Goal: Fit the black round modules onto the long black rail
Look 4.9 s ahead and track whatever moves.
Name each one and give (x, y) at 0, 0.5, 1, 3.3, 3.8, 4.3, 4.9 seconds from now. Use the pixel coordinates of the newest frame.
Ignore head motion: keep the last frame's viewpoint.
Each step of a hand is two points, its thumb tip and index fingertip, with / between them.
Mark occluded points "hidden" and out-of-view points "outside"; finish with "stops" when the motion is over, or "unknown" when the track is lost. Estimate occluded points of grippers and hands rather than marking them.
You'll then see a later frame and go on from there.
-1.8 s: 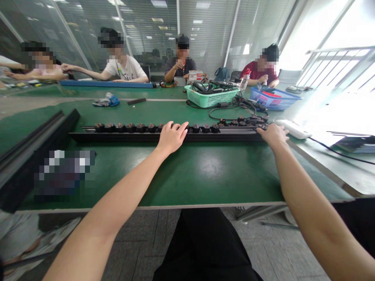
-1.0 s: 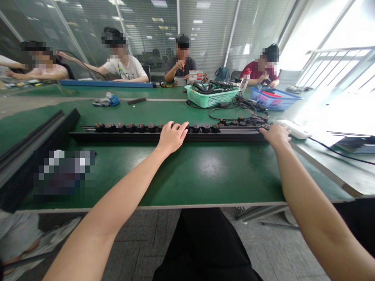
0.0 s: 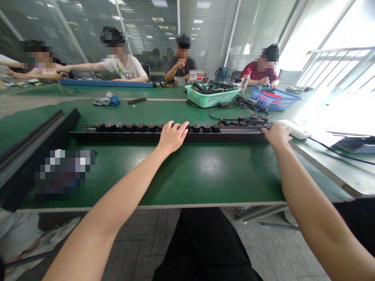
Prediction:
black round module: (268, 126) (269, 126) (270, 126) (278, 127) (281, 128) (288, 122) (240, 118)
right hand: (262, 129)/(271, 128) (263, 129)/(269, 128) (264, 130)/(271, 130) (273, 127)/(278, 128) (276, 130)/(280, 130) (283, 124)/(291, 120) (233, 120)/(236, 119)

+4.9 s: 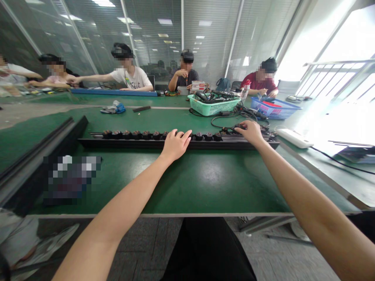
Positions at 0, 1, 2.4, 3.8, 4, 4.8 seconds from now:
black round module: (242, 126) (228, 127) hidden hidden hidden hidden
right hand: (235, 129)/(238, 128) (221, 127)/(220, 130) (217, 138)/(218, 135) stops

